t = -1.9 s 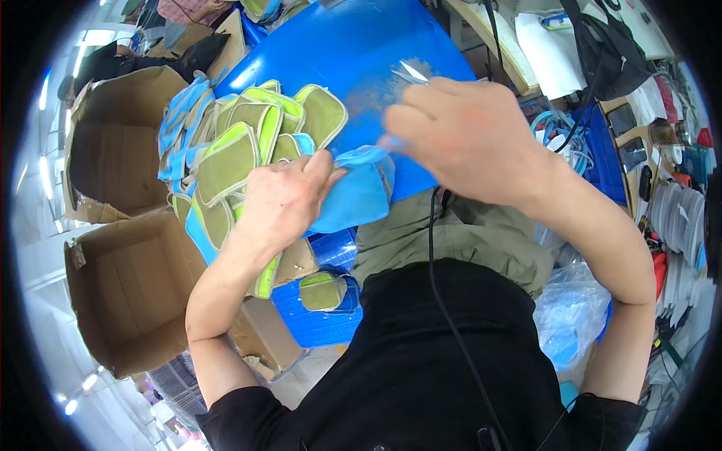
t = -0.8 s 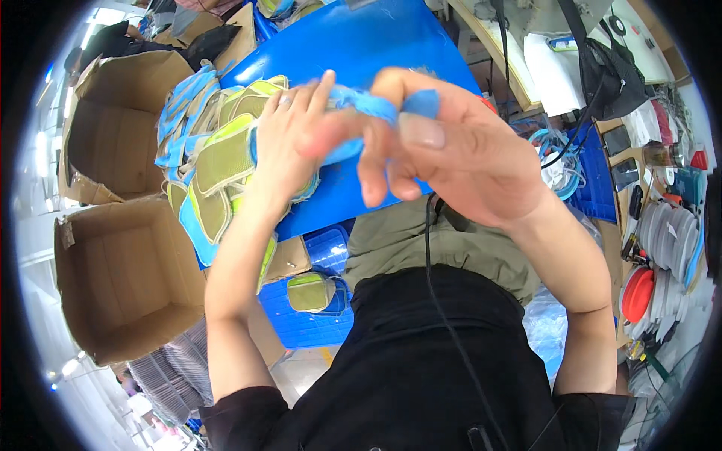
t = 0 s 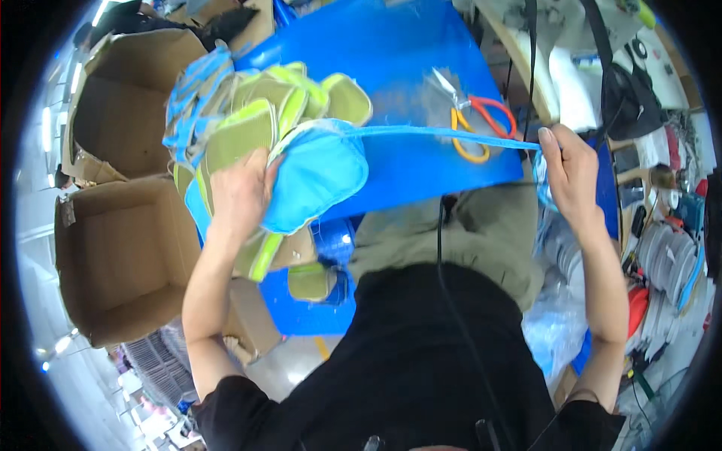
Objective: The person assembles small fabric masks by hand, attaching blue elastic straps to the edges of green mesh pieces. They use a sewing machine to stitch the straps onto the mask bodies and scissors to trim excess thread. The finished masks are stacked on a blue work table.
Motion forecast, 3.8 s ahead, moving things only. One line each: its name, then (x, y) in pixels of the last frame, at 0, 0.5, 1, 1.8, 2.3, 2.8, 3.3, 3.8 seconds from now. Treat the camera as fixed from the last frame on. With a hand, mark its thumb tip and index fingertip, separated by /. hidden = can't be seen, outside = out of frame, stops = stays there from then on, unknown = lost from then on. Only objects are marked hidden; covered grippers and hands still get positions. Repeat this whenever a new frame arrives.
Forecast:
green mesh panel with blue backing: (316, 178) (349, 119) (367, 164) (319, 201) (379, 194) (396, 244) (446, 196) (419, 209)
blue and beige zippered fabric loop: (310, 127) (337, 149) (360, 128) (336, 190) (326, 219) (376, 182) (444, 135) (411, 151)
long blue binding strip: (451, 134) (443, 169) (430, 168) (439, 141) (445, 93) (467, 148) (523, 175) (466, 173)
left hand: (277, 176)/(263, 183) (323, 185)/(308, 162) (338, 163)/(349, 142) (286, 197)/(278, 191) (385, 143)/(373, 126) (385, 218)/(360, 211) (395, 203)/(371, 197) (409, 190)/(395, 176)
right hand: (539, 134)/(548, 152) (438, 158)/(452, 101) (429, 181)/(443, 178) (563, 172)/(555, 188) (507, 70)/(457, 22) (456, 210)/(463, 191) (475, 245)/(507, 248) (502, 144)/(521, 150)

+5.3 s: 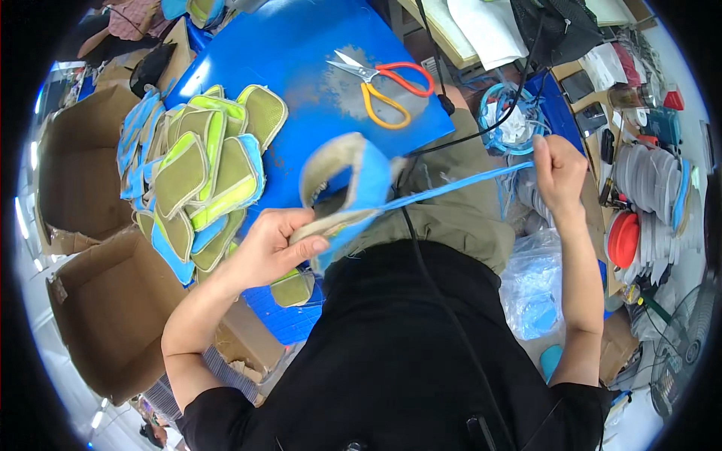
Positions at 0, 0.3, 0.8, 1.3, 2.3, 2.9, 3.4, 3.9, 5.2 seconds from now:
green mesh panel with blue backing: (342, 235) (355, 227) (355, 196) (316, 181) (322, 240) (336, 136) (297, 154) (294, 110) (284, 93)
blue and beige zippered fabric loop: (344, 180) (337, 195) (315, 161) (269, 174) (366, 271) (255, 146) (226, 163) (265, 159) (301, 143)
long blue binding strip: (457, 185) (437, 172) (467, 103) (485, 114) (400, 131) (375, 67) (522, 87) (496, 137) hidden
left hand: (330, 243)/(314, 248) (359, 269)/(352, 266) (277, 213)/(285, 254) (220, 202)/(262, 204) (332, 321)/(308, 339) (312, 159)/(310, 129) (271, 167)/(259, 146) (250, 120)/(249, 122) outside
right hand: (537, 138)/(548, 160) (506, 117)/(520, 129) (567, 81)/(539, 61) (604, 121)/(602, 120) (409, 197)/(409, 181) (381, 174)/(387, 169) (629, 162)/(611, 162) (581, 178)/(575, 173) (394, 31)/(388, 24)

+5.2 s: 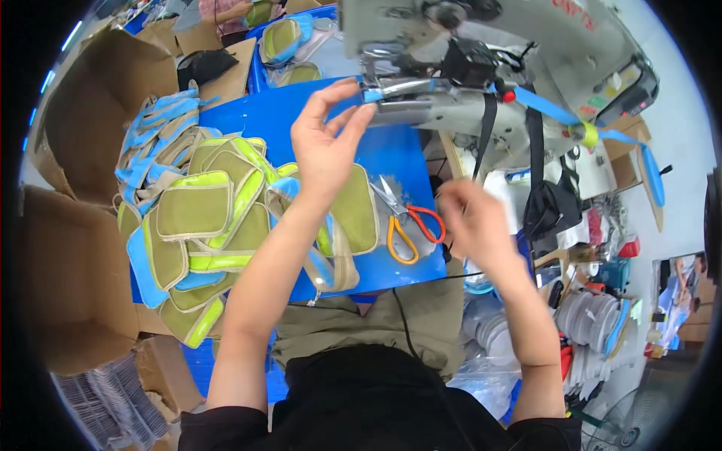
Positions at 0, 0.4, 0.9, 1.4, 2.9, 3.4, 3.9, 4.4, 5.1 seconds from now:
blue and beige zippered fabric loop: (322, 254) (322, 254) (322, 254) (322, 254) (308, 225) (340, 272) (342, 273) (385, 245) (348, 252)
scissors with red and yellow handles: (406, 221) (400, 219) (432, 240) (427, 176) (404, 227) stops
left hand: (372, 111)/(357, 91) (374, 108)/(365, 99) (380, 107)/(372, 107) (376, 102)/(368, 99) (287, 180)/(281, 169) (288, 250)/(286, 262) (332, 251)/(321, 249) (278, 246)/(305, 253) (290, 219)/(270, 222)
right hand: (450, 202)/(448, 194) (404, 242)/(414, 206) (424, 273)/(430, 221) (438, 190)/(415, 157) (318, 274)/(335, 219) (408, 275)/(395, 264) (392, 284)/(354, 251) (494, 204)/(489, 212) (422, 280)/(429, 278)

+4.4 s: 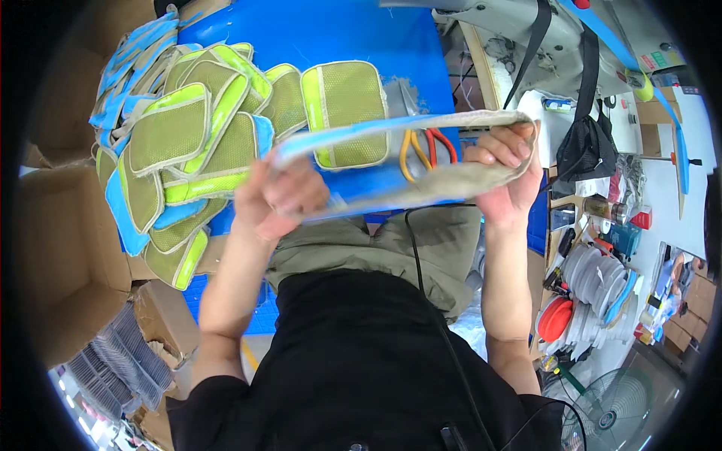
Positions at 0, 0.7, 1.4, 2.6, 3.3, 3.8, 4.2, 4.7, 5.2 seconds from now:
green mesh panel with blue backing: (345, 113) (345, 113) (345, 113) (345, 113) (345, 113) (345, 113) (323, 121) (331, 151) (319, 137)
blue and beige zippered fabric loop: (400, 158) (351, 166) (318, 148) (293, 163) (306, 173) (294, 181) stops
scissors with red and yellow handles: (420, 135) (420, 135) (420, 135) (420, 135) (422, 118) (433, 138) stops
left hand: (255, 161)/(294, 167) (276, 125)/(251, 131) (313, 162)/(322, 154) (251, 146)/(263, 123) (297, 154)/(264, 106) (290, 164)/(261, 114) (290, 158)/(261, 110) (286, 154)/(266, 113) (268, 125)/(280, 124)
right hand: (538, 127)/(537, 135) (444, 207)/(450, 205) (352, 198)/(359, 189) (339, 215)/(337, 166) (391, 134)/(409, 117) (375, 125)/(388, 95) (363, 129)/(359, 114) (330, 189)/(340, 178) (330, 186)/(342, 180)

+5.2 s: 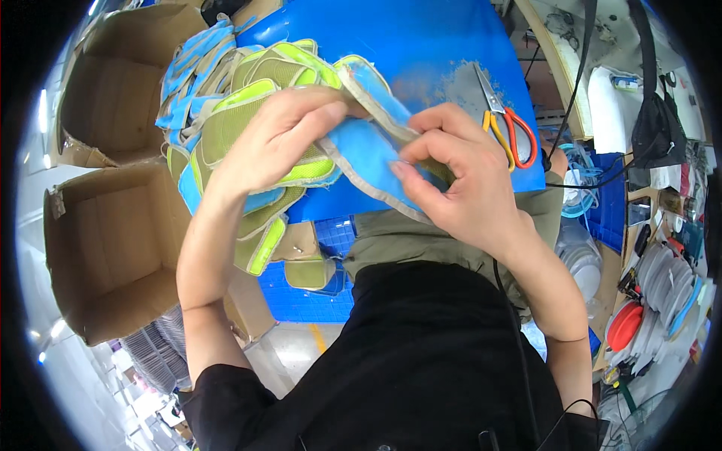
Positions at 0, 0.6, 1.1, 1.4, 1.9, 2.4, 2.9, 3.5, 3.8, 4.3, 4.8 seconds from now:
green mesh panel with blue backing: (389, 118) (484, 141) (511, 133) (501, 129) (498, 147) outside hidden outside outside outside outside
blue and beige zippered fabric loop: (367, 167) (390, 166) (413, 161) (412, 164) (410, 167) (391, 240) (384, 77) (416, 7) (387, 10) outside outside
left hand: (338, 112)/(350, 112) (386, 136)/(375, 121) (380, 142)/(371, 129) (384, 144)/(363, 135) (379, 148)/(355, 142) (381, 150)/(338, 132) outside outside outside outside outside
right hand: (406, 170)/(418, 164) (428, 169)/(439, 161) (458, 160)/(474, 154) (456, 159)/(474, 154) (454, 160)/(476, 158) (457, 219)/(433, 186) (456, 43)/(422, 35) outside outside outside (469, 19)/outside

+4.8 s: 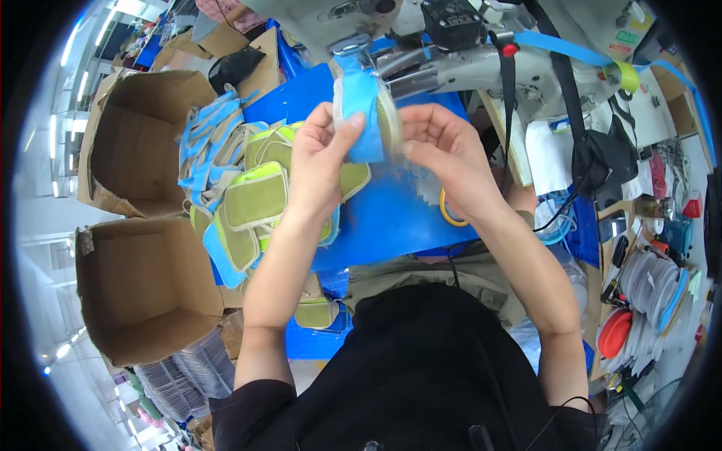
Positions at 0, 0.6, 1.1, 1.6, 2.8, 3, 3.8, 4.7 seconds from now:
green mesh panel with blue backing: (387, 122) (381, 120) (386, 119) (387, 121) (381, 119) (382, 116) (398, 126) (389, 107)
blue and beige zippered fabric loop: (359, 115) (345, 146) (346, 146) (345, 142) (329, 141) (329, 138) (376, 151) (373, 117)
left hand: (362, 118)/(362, 112) (324, 119)/(351, 117) (326, 128)/(346, 131) (304, 131)/(332, 124) (290, 140)/(311, 132) (283, 138)/(308, 125) (359, 146)/(354, 119) (387, 148)/(390, 132)
right hand: (402, 142)/(397, 119) (397, 161)/(413, 155) (437, 155)/(443, 166) (423, 210)/(429, 209) (421, 150)/(426, 140) (401, 115)/(413, 111) (394, 198)/(399, 219) (392, 143)/(391, 130)

